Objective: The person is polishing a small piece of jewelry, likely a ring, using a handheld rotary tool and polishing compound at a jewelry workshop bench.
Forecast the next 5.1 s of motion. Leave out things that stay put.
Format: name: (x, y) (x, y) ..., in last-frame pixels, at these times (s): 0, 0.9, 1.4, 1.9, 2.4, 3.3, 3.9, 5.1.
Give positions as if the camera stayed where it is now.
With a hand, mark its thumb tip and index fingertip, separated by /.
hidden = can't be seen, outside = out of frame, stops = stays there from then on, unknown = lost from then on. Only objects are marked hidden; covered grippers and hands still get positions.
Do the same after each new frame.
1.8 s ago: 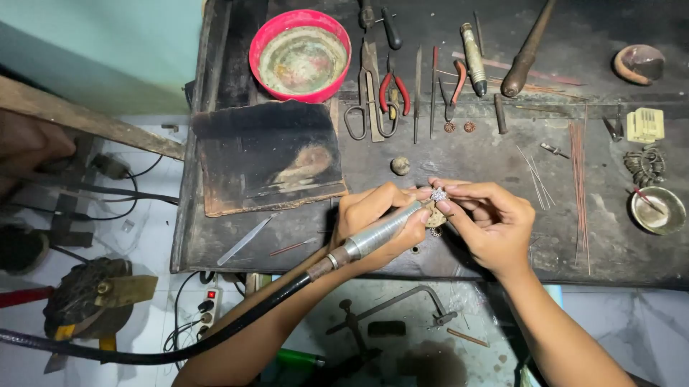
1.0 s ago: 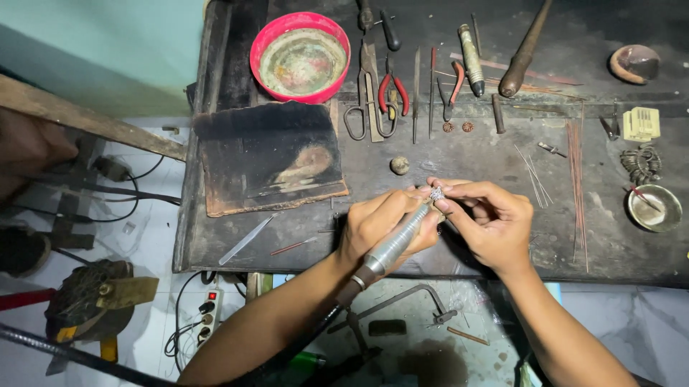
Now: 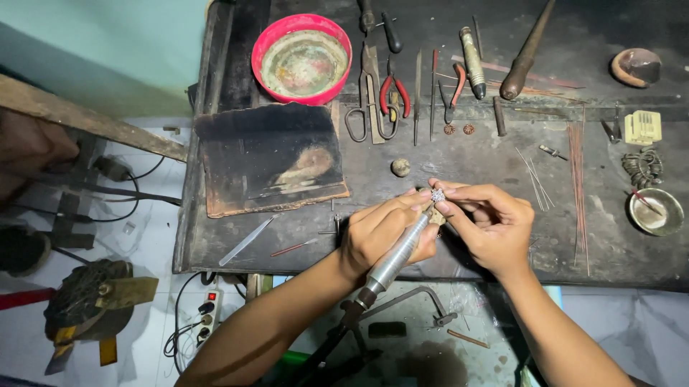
silver rotary tool handpiece: (396, 254) (410, 241) (352, 232) (366, 291) (366, 292) (363, 289) (348, 233) (327, 222)
silver ring with star-shaped setting: (437, 196) (438, 195) (461, 200) (461, 263) (462, 267) (455, 259) (447, 232) (455, 227)
left hand: (442, 223)/(420, 219) (436, 224)/(424, 220) (408, 205)/(398, 198) (413, 293)/(400, 247) (417, 297)/(405, 249) (417, 287)/(399, 242) (390, 206)/(377, 190) (406, 324)/(400, 324)
right hand: (438, 204)/(447, 194) (439, 202)/(446, 194) (456, 207)/(468, 200) (466, 274)/(475, 258) (470, 278)/(475, 262) (455, 267)/(461, 254) (447, 233)/(453, 226) (450, 231)/(462, 225)

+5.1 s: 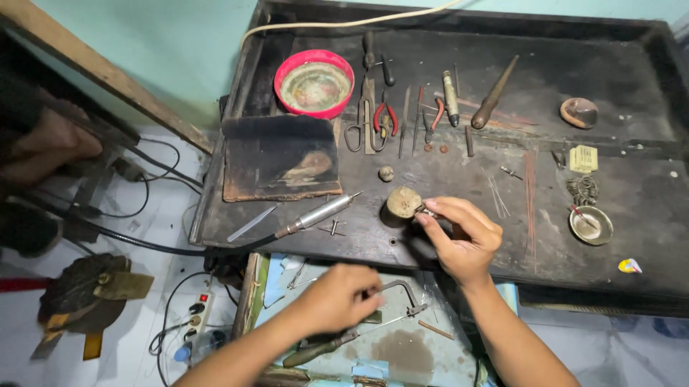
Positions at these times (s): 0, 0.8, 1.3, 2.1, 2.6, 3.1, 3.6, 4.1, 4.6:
silver ring with star-shaped setting: (423, 209) (392, 192) (392, 193) (392, 193) (392, 193) (390, 194) (391, 194) (414, 185) (405, 189)
dark green polishing compound block: (372, 317) (372, 317) (372, 317) hidden hidden hidden (364, 357) (384, 296) (416, 192)
jeweler's saw with wooden handle: (365, 322) (375, 321) (375, 328) (371, 343) (371, 335) (368, 340) (363, 346) (350, 328) (350, 328)
left hand: (383, 300)/(379, 301) (364, 336)/(361, 330) (343, 328)/(353, 335) (335, 347)/(339, 356) (360, 353)/(349, 346) (338, 343)/(346, 346) (337, 347)/(346, 353) (382, 315)/(393, 295) (405, 186)/(419, 183)
right hand: (420, 212)/(429, 207) (383, 194)/(389, 185) (383, 201)/(389, 189) (384, 200)/(393, 190) (385, 200)/(398, 195) (384, 202)/(398, 196) (384, 201)/(393, 191) (405, 191)/(418, 180) (390, 201)/(407, 192)

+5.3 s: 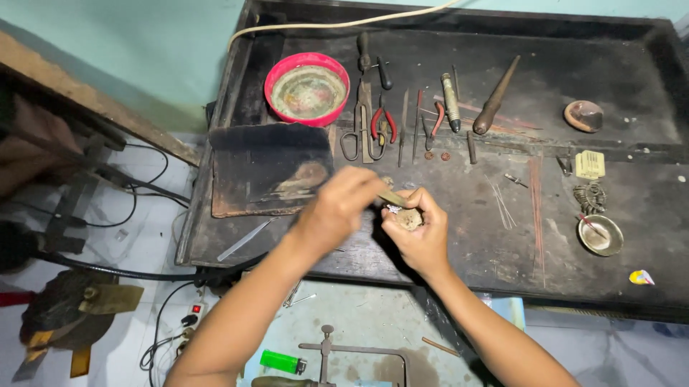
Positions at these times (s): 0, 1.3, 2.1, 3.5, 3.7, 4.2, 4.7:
dark green polishing compound block: (392, 198) (404, 217) (371, 183) (390, 217) (371, 198) (388, 215) (396, 217)
left hand: (370, 186)/(386, 188) (387, 210)/(403, 211) (346, 174)/(367, 174) (405, 227)/(392, 201) (384, 205)/(371, 180) (404, 223)/(390, 199) (407, 225)/(396, 201)
right hand: (385, 212)/(404, 210) (384, 216)/(401, 201) (384, 212)/(400, 200) (377, 226)/(400, 201) (381, 217)/(399, 198) (375, 238)/(402, 203) (374, 230)/(401, 203)

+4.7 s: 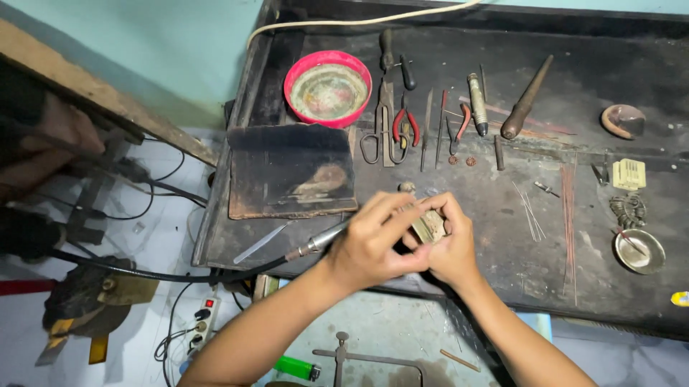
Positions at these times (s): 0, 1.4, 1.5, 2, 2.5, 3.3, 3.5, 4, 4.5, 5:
dark green polishing compound block: (422, 229) (401, 205) (423, 232) (421, 232) (416, 230) (418, 237) (402, 218) (409, 223) (420, 222) (376, 195)
left hand: (434, 238)/(423, 213) (416, 210)/(403, 190) (438, 238)/(425, 217) (437, 240)/(422, 221) (428, 235)/(416, 217) (433, 244)/(422, 225) (416, 227)/(405, 209) (424, 229)/(411, 208) (430, 222)/(425, 203) (392, 199)/(378, 179)
right hand: (396, 239)/(425, 212) (399, 228)/(423, 210) (395, 247)/(426, 213) (394, 250)/(425, 210) (401, 235)/(425, 210) (394, 251)/(426, 209) (400, 231)/(423, 210) (399, 234)/(424, 210) (403, 225)/(424, 210) (400, 226)/(421, 210)

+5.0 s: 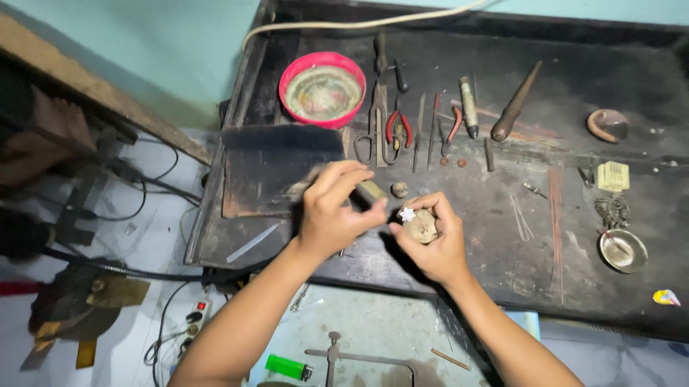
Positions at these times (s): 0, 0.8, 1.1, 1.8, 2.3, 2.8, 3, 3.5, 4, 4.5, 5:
silver ring with star-shaped setting: (406, 214) (472, 237) (462, 249) (446, 254) (459, 252) (464, 263) (453, 275) (439, 279) (442, 263) (440, 266) (453, 267)
dark green polishing compound block: (369, 193) hidden hidden hidden (396, 260) stops
left hand: (385, 198)/(371, 177) (416, 276)/(423, 249) (415, 351)/(434, 331) (405, 237)/(409, 244) (376, 192)/(373, 174) (452, 339)/(484, 347) (415, 316)/(478, 350) (406, 318)/(472, 344) (433, 343)/(489, 351) (436, 347)/(491, 351) (455, 287)/(535, 312)
right hand: (393, 225)/(414, 209) (460, 246)/(477, 228) (451, 256)/(465, 239) (436, 262)/(452, 247) (448, 264)/(467, 241) (457, 268)/(467, 253) (450, 275)/(455, 263) (438, 283)/(438, 268) (443, 277)/(449, 258) (444, 281)/(449, 260) (474, 249)/(507, 193)

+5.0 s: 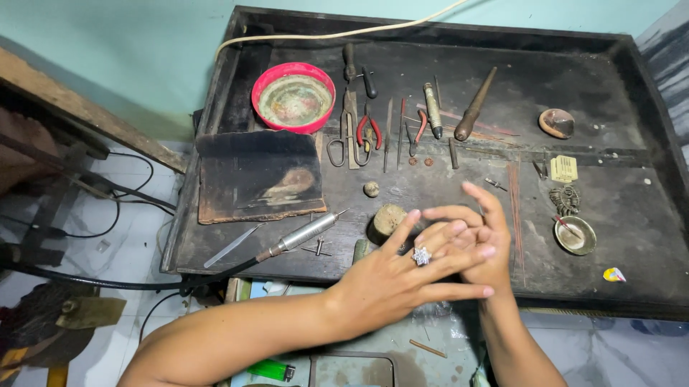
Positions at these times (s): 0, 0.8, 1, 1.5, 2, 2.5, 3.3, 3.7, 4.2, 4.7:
silver ring with star-shaped setting: (421, 256) (417, 232) (424, 265) (412, 259) (415, 266) stops
left hand: (424, 275)/(494, 291) (422, 276)/(476, 251) (425, 288)/(451, 292) (407, 292)/(411, 277) (411, 293)/(407, 283) (413, 292)/(421, 282) (412, 289)/(396, 287) (408, 288)/(409, 282) (414, 295)/(393, 290) (414, 293)/(401, 288)
right hand: (439, 238)/(466, 185) (507, 202)/(489, 189) (520, 223)/(476, 203) (409, 267)/(417, 248) (410, 274)/(418, 254) (492, 248)/(480, 244) (432, 273)/(427, 274) (477, 252)/(474, 260) (426, 268)/(423, 273) (469, 250)/(470, 255)

